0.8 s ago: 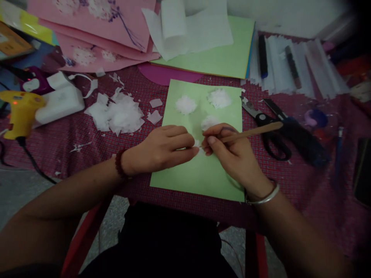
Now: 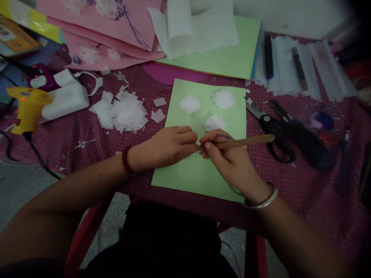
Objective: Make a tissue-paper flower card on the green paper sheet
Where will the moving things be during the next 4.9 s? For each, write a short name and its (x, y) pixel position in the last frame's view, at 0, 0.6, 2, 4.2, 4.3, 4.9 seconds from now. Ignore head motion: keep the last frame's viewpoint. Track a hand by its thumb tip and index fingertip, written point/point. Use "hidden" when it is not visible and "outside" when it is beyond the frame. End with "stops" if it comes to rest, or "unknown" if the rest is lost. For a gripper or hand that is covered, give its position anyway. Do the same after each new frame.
wooden stick: (238, 143) (258, 139) (247, 129) (273, 121) (272, 121) (240, 127)
small white tissue square: (159, 102) (159, 102) (191, 140) (190, 133) (189, 133) (204, 133)
left hand: (196, 152)/(194, 151) (188, 129)/(202, 128) (198, 137)/(184, 140) (195, 132)/(189, 131) (194, 134)/(188, 131) (201, 140)/(200, 133)
right hand: (207, 143)/(202, 146) (232, 133)/(219, 145) (225, 135)/(218, 144) (248, 125)/(243, 127) (250, 124)/(243, 127) (209, 137)/(214, 143)

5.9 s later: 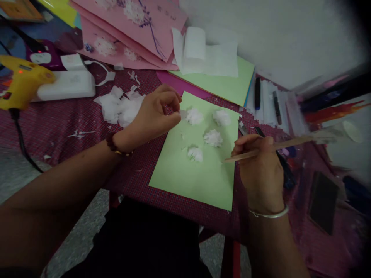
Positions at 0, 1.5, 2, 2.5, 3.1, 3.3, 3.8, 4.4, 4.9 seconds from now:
wooden stick: (270, 148) (244, 159) (234, 166) (225, 167) (248, 157) (246, 159) (244, 160) (233, 162) (243, 153)
small white tissue square: (183, 115) (195, 153) (195, 153) (194, 153) hidden hidden hidden hidden hidden
small white tissue square: (165, 120) (165, 120) (165, 120) (165, 120) (167, 122) (167, 123) (173, 118) (178, 126) (195, 156)
left hand: (177, 117)/(177, 118) (183, 151)/(186, 155) (189, 151)/(188, 154) (171, 114)/(172, 118) (165, 120)/(172, 114) (164, 120)/(166, 120) (173, 124)/(180, 118) (173, 124)/(178, 125) (190, 155)/(191, 155)
right hand: (268, 136)/(239, 143) (222, 148)/(212, 158) (207, 154)/(203, 160) (202, 155)/(199, 162) (226, 146)/(215, 157) (225, 148)/(215, 159) (222, 149)/(213, 160) (209, 154)/(205, 161) (223, 142)/(215, 155)

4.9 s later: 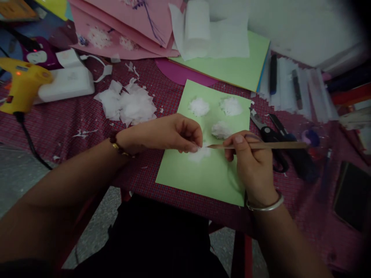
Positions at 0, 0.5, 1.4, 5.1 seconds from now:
wooden stick: (257, 145) (256, 157) (236, 166) hidden
left hand: (197, 150)/(197, 150) (197, 147)/(198, 150) (193, 140)/(197, 142) (158, 107)/(159, 110)
right hand: (234, 134)/(225, 149) (226, 146)/(218, 157) (209, 154)/(207, 162) unknown

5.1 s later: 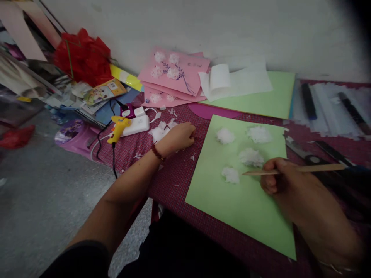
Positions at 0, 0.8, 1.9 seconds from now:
wooden stick: hidden (294, 170) (287, 170)
left hand: (189, 137)/(190, 139) (191, 140)/(189, 145) (190, 159)/(192, 162)

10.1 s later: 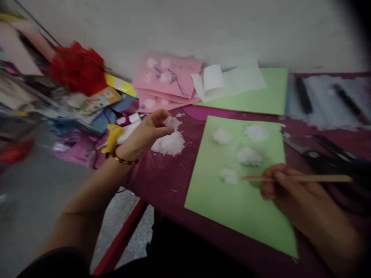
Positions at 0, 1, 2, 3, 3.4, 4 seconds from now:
wooden stick: hidden (284, 185) (292, 181) (300, 198) (282, 204) (296, 184)
small white tissue square: (172, 123) (207, 152) (220, 168) (230, 177) (230, 176) (227, 175)
left hand: (176, 132)/(174, 123) (210, 157)/(212, 154) (216, 165)/(224, 150) (223, 179)/(238, 170) (223, 178)/(237, 170) (188, 121)/(190, 123)

